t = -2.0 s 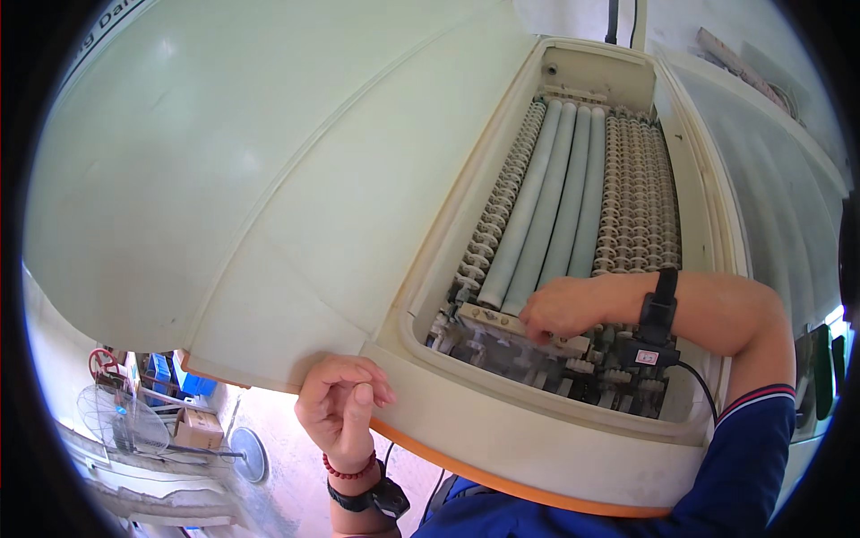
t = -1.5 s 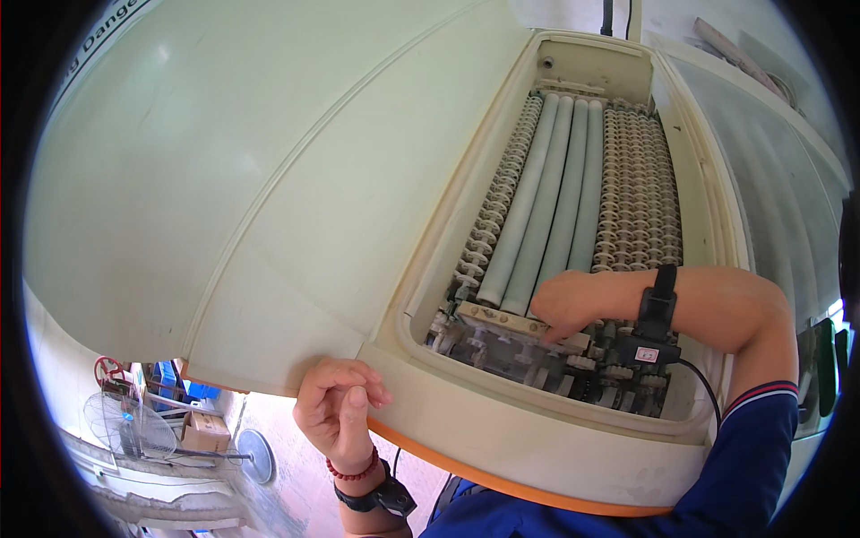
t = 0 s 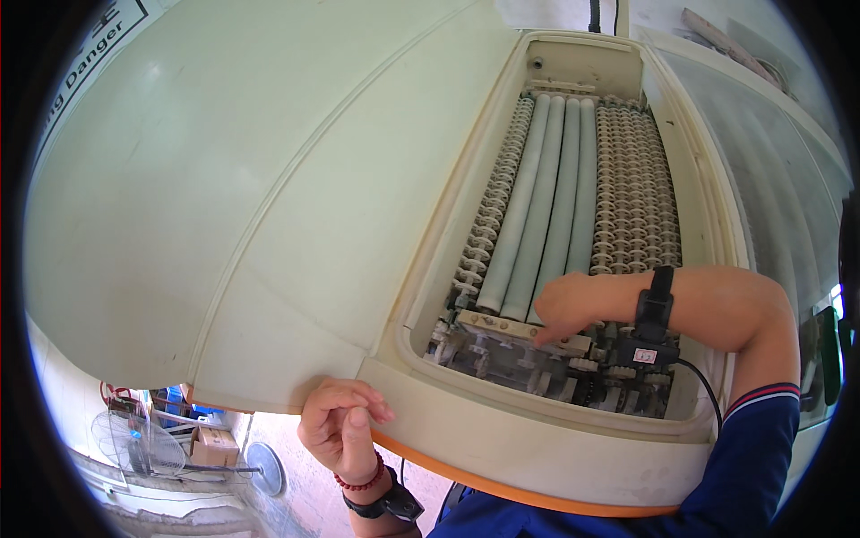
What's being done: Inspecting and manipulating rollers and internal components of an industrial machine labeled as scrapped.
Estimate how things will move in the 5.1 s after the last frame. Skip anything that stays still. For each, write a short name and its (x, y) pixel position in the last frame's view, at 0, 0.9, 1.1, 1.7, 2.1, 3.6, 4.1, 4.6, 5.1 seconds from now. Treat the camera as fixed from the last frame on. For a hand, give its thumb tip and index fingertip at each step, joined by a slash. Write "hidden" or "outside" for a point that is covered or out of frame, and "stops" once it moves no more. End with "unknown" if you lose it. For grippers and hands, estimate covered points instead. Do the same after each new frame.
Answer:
right hand: (539, 341)/(571, 325) (541, 349)/(563, 332) (546, 340)/(552, 331) (542, 349)/(557, 331) (547, 339)/(537, 339) (547, 350)/(543, 344) (553, 343)/(546, 325) (550, 337)/(555, 322) (496, 319)/(492, 311)

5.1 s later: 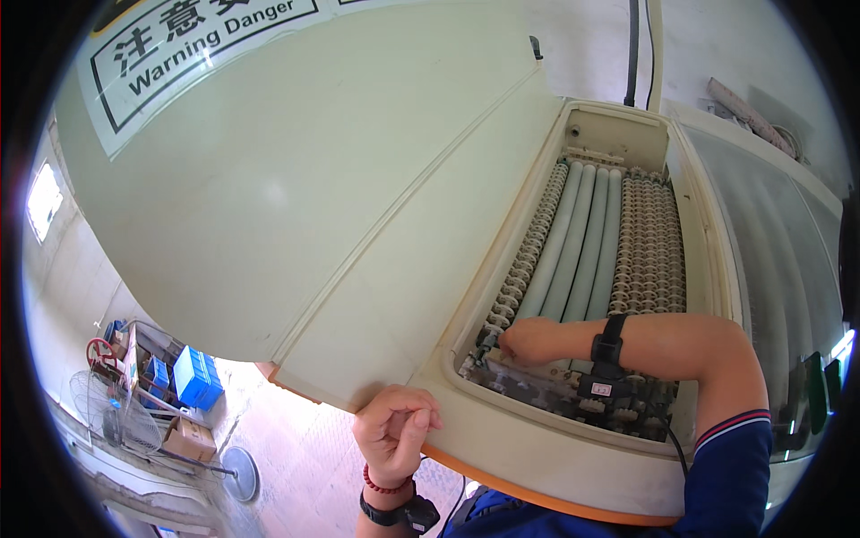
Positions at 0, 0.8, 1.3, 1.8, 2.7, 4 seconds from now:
right hand: (517, 359)/(513, 352) (524, 362)/(523, 355) (516, 363)/(524, 353) (505, 365)/(536, 354) (519, 367)/(510, 367) (507, 360)/(515, 355)

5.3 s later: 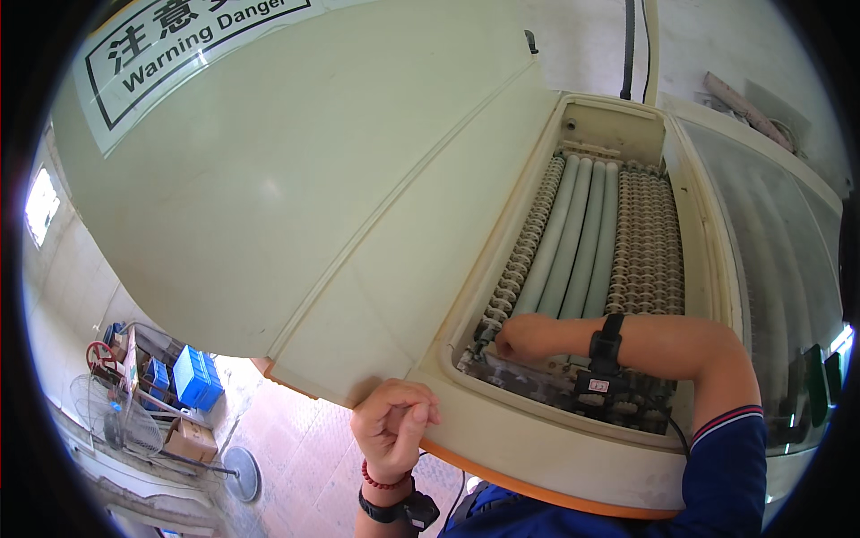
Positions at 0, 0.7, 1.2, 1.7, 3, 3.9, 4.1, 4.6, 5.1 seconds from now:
right hand: (507, 354)/(512, 349) (505, 355)/(511, 354) (521, 354)/(520, 347) (517, 354)/(513, 352) (519, 353)/(513, 353) (534, 344)/(514, 353) (520, 340)/(489, 350) (537, 334)/(517, 342) (531, 345)/(501, 344)

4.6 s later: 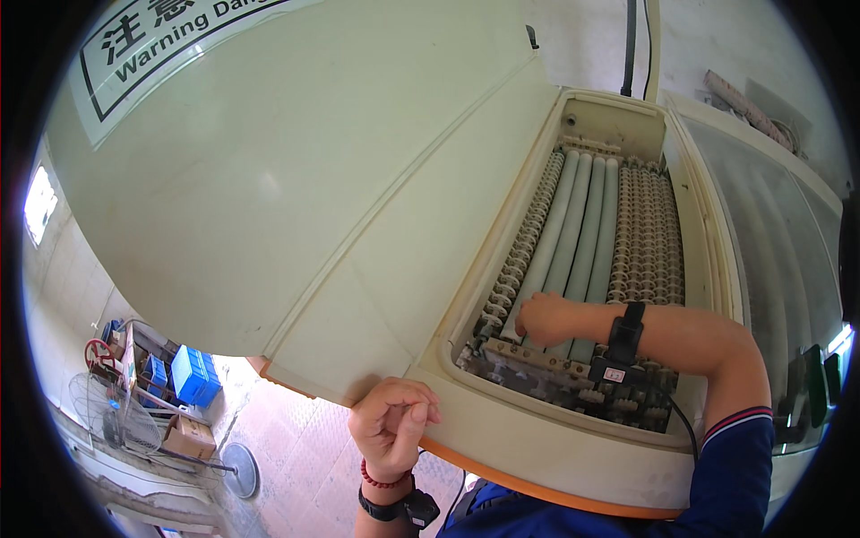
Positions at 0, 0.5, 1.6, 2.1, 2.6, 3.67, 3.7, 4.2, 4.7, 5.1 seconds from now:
left hand: (418, 404)/(421, 399) (418, 403)/(421, 398) (417, 403)/(420, 399) (414, 402)/(418, 400) (413, 402)/(416, 399) (404, 502)/(409, 491) (411, 520)/(416, 510) (495, 454)/(498, 436) (555, 389)/(550, 369) (563, 375)/(562, 362)
right hand: (539, 330)/(519, 338) (533, 341)/(502, 340) (561, 371)/(592, 358) (576, 340)/(562, 343) (568, 339)/(537, 343) (567, 359)/(576, 349) (570, 360)/(583, 349) (569, 366)/(579, 355) (585, 351)/(579, 349) (577, 349)/(570, 349)

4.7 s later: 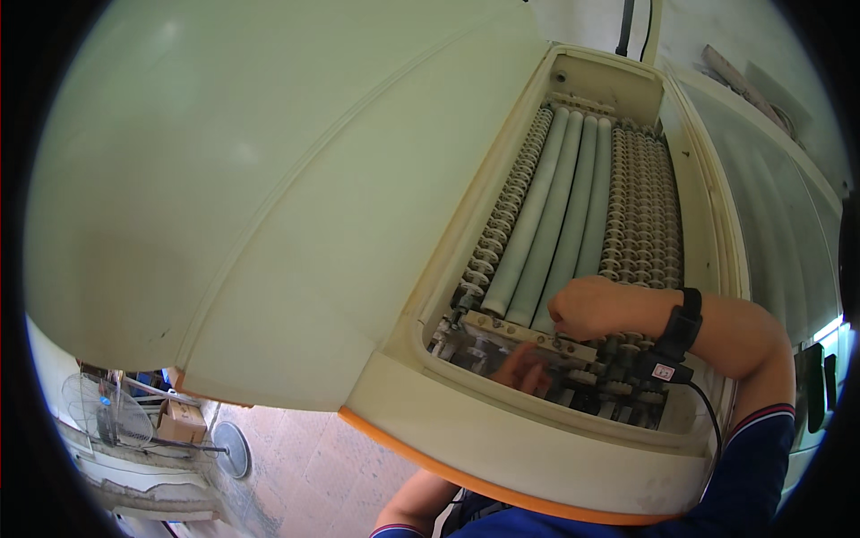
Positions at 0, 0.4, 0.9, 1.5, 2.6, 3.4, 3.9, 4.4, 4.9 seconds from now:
left hand: (540, 369)/(536, 346) (549, 354)/(549, 339) (556, 359)/(550, 346) (550, 360)/(547, 350) (550, 357)/(548, 346) (518, 347)/(507, 335) (500, 327)/(496, 318) stops
right hand: (575, 329)/(568, 325) (566, 328)/(558, 326) (570, 347)/(568, 343) (572, 340)/(560, 340) (570, 340)/(555, 339) (551, 360)/(556, 345) (559, 359)/(557, 354) (558, 355)/(542, 348) (554, 350)/(558, 345)

